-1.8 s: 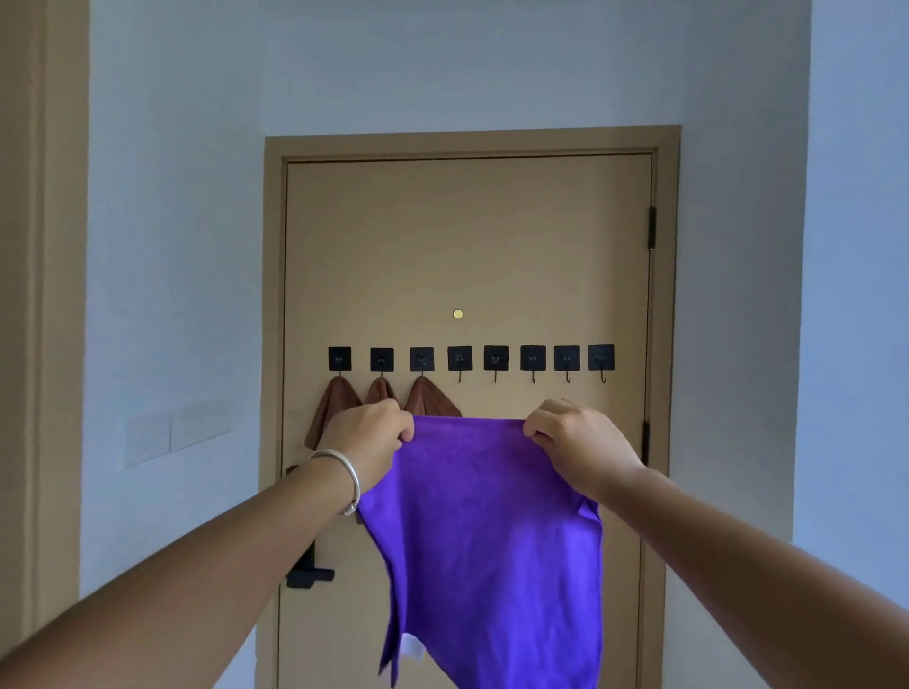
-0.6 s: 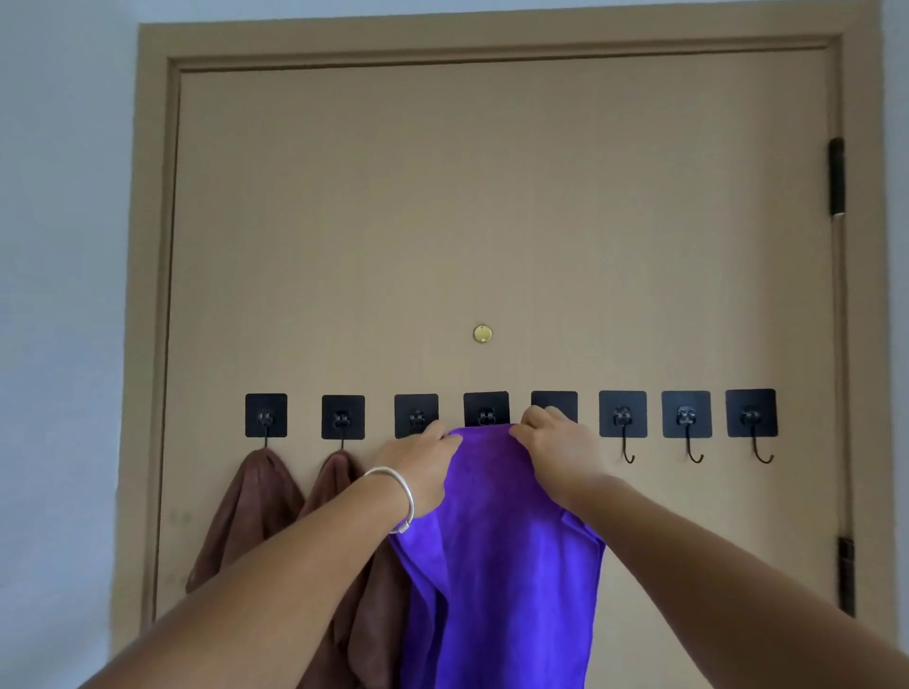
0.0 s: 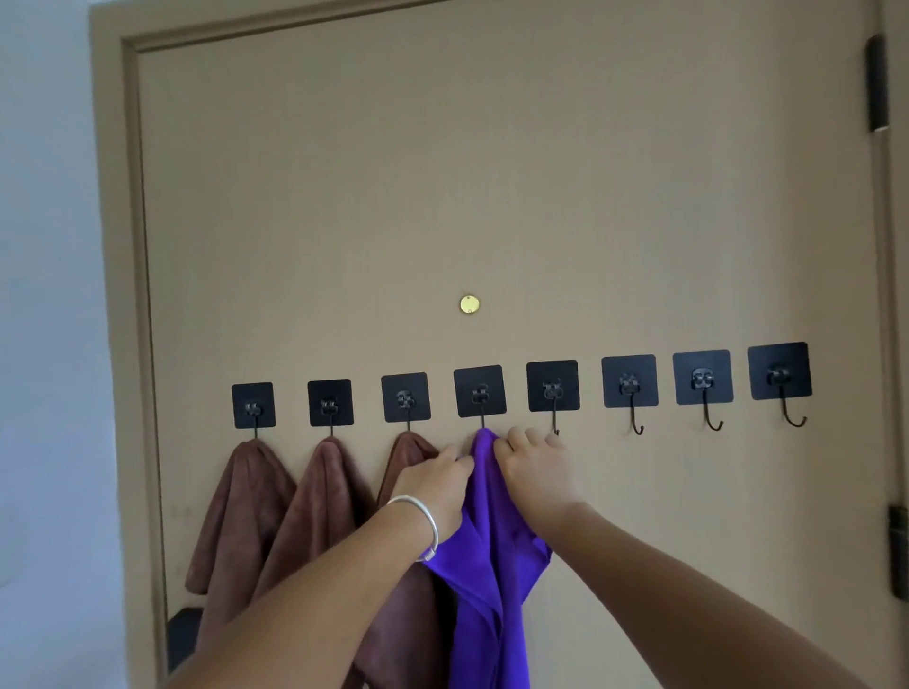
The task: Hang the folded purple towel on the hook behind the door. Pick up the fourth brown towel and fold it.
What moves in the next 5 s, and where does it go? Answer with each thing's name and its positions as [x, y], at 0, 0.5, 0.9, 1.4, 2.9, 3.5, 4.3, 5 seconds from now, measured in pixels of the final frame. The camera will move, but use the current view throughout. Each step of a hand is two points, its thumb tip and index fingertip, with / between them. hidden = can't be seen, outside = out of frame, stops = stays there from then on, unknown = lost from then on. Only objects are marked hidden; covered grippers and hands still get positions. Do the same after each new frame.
purple towel: [490, 565] [498, 587] [491, 589] [474, 604] hidden hidden hidden hidden
left hand: [447, 489]/[466, 473] [463, 528]/[476, 502] [479, 580]/[470, 525] [513, 520]/[506, 450] unknown
right hand: [525, 498]/[519, 478] [499, 504]/[492, 482] [506, 540]/[505, 506] [553, 531]/[560, 479] unknown

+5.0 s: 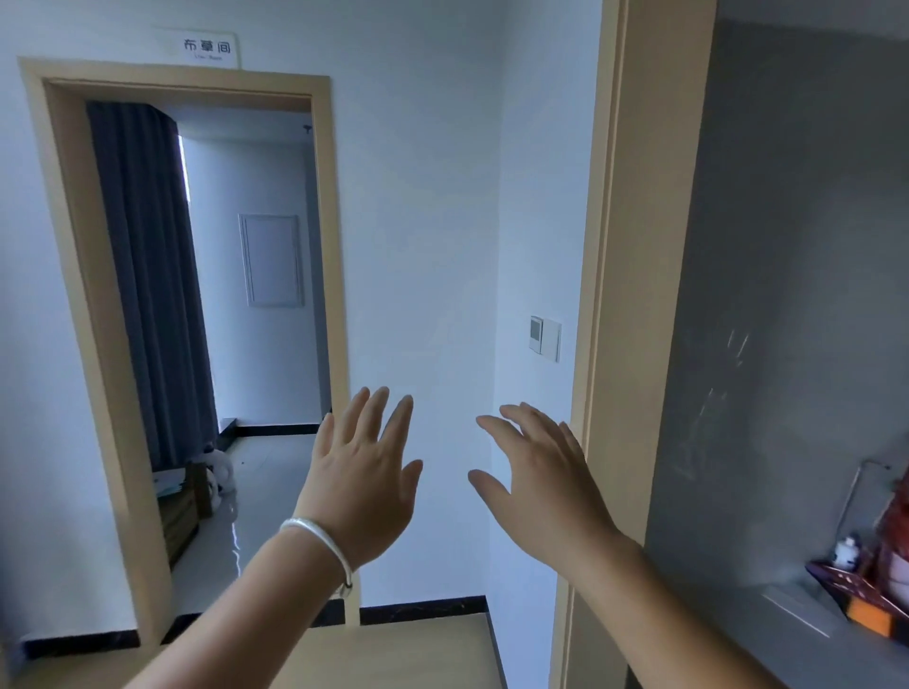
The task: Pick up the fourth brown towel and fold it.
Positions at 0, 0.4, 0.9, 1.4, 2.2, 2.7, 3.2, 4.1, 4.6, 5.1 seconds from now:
left hand: [419, 450]/[404, 384] [400, 407]/[388, 362] [339, 368]/[328, 338] [257, 378]/[241, 355] [49, 469]/outside outside outside outside outside outside
right hand: [474, 464]/[478, 411] [442, 413]/[445, 380] [365, 366]/[370, 345] [283, 371]/[285, 353] [111, 441]/[89, 430] outside outside outside outside outside

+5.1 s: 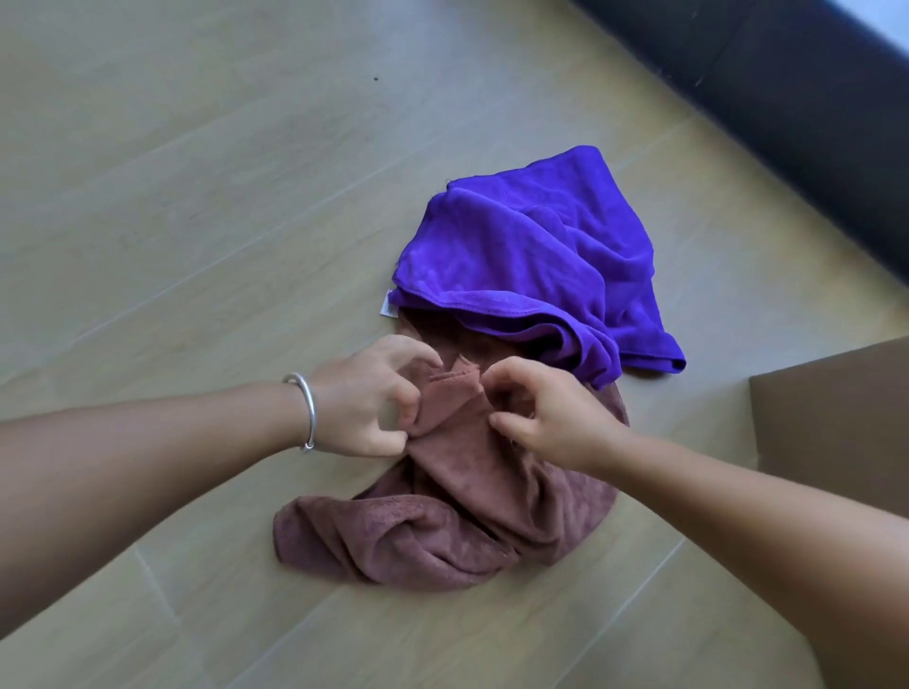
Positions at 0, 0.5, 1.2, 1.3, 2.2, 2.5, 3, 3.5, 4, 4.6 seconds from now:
brown towel: [480, 452] [441, 449] [354, 433] [358, 429] [352, 441] [354, 418] hidden hidden hidden hidden
left hand: [404, 437]/[401, 431] [340, 461]/[342, 437] [222, 390]/[235, 396] [259, 368]/[234, 382] [277, 341]/[257, 354] [225, 275]/[219, 267] unknown
right hand: [495, 420]/[483, 394] [439, 388]/[424, 358] [452, 370]/[457, 337] [427, 374]/[453, 334] [417, 361]/[418, 336] [458, 276]/[443, 288] unknown

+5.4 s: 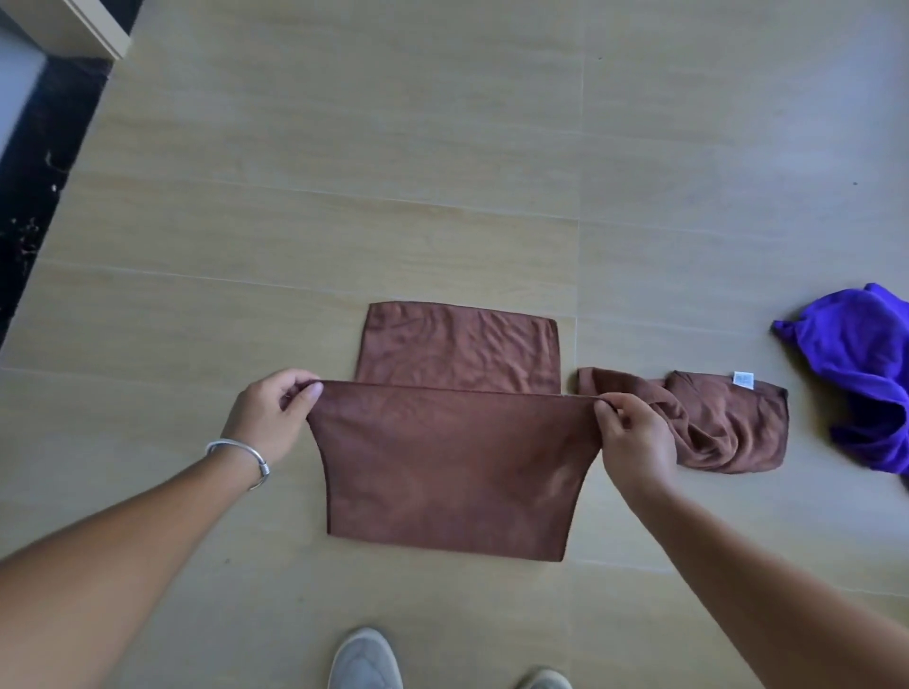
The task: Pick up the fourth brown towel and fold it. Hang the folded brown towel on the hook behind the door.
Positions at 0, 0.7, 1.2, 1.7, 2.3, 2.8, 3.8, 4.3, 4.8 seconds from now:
brown towel: [454, 433] [461, 424] [464, 337] [462, 341] [481, 343] hidden hidden hidden hidden
left hand: [316, 394]/[321, 392] [419, 418]/[421, 374] [415, 376]/[422, 335] [363, 404]/[361, 403] [288, 311]/[343, 292] unknown
right hand: [601, 404]/[593, 403] [510, 410]/[510, 376] [485, 373]/[497, 328] [513, 423]/[517, 431] [693, 359]/[661, 342] unknown

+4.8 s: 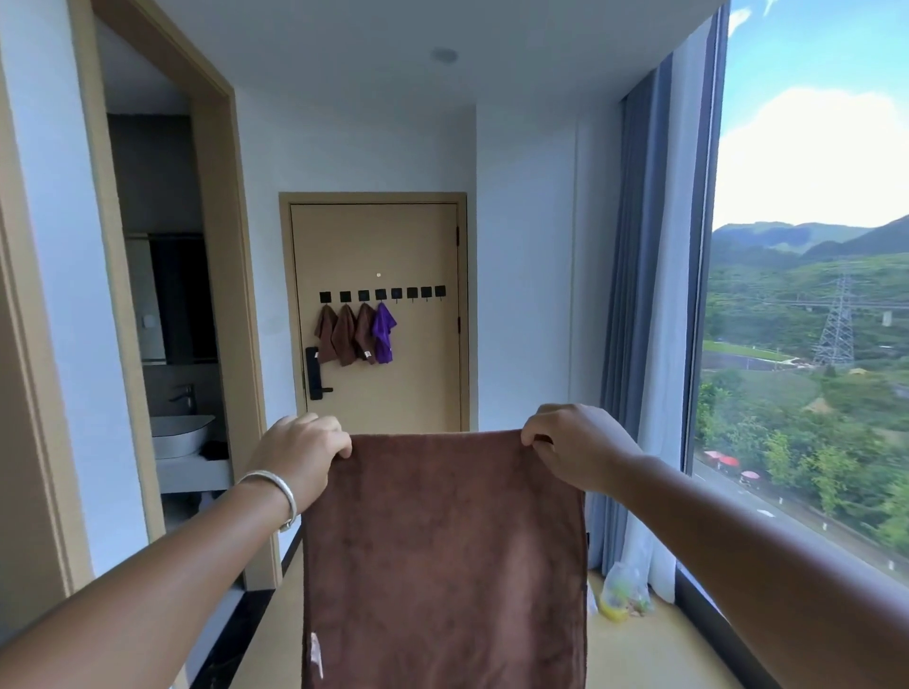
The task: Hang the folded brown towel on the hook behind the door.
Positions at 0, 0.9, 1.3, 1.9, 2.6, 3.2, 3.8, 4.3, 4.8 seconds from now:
brown towel: [446, 565] [421, 410] [410, 382] [421, 358] [398, 343] [391, 332] [396, 323] stops
left hand: [310, 444]/[348, 447] [354, 360]/[374, 362] [358, 344]/[373, 347] [372, 336]/[388, 335] [369, 324]/[377, 326] [368, 320]/[380, 318] [378, 309]/[387, 304] [381, 305]/[385, 302] [388, 316]/[392, 311]
right hand: [539, 430]/[521, 442] [473, 353]/[466, 358] [453, 342]/[448, 347] [452, 326]/[447, 331] [422, 319]/[413, 320] [409, 314]/[401, 314] [408, 303]/[400, 301] [403, 300]/[400, 297] [401, 312]/[399, 309]

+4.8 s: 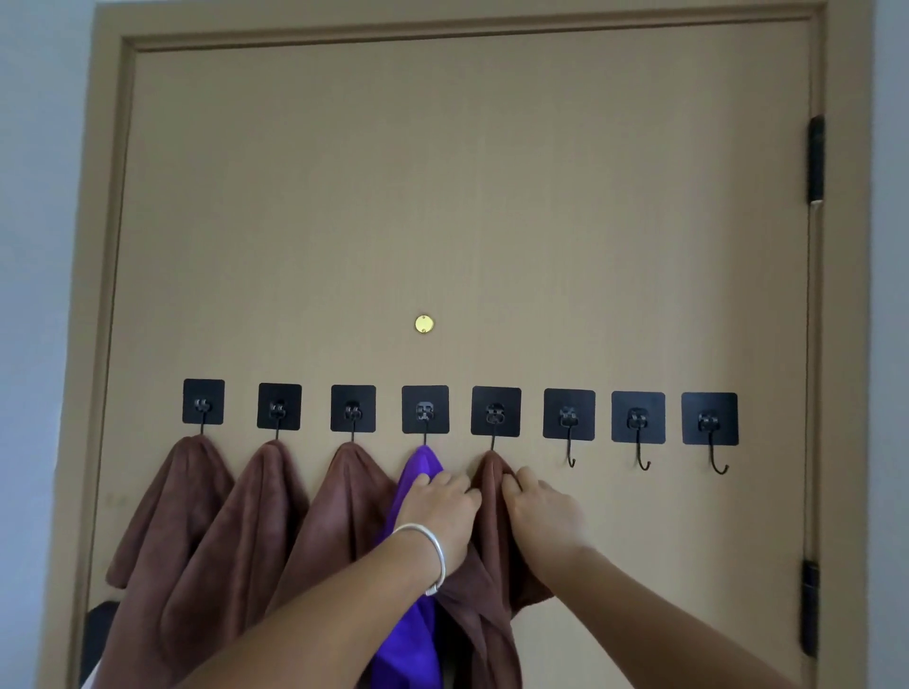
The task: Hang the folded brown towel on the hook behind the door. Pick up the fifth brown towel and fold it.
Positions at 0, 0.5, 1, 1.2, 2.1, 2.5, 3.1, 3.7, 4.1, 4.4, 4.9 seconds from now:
brown towel: [486, 575] [493, 573] [474, 522] [474, 522] hidden hidden hidden hidden hidden hidden hidden
left hand: [457, 519]/[474, 490] [484, 477]/[501, 451] [717, 546]/[736, 483] [907, 667]/outside unknown
right hand: [517, 503]/[509, 483] [572, 523]/[553, 500] [875, 616]/[854, 578] outside unknown

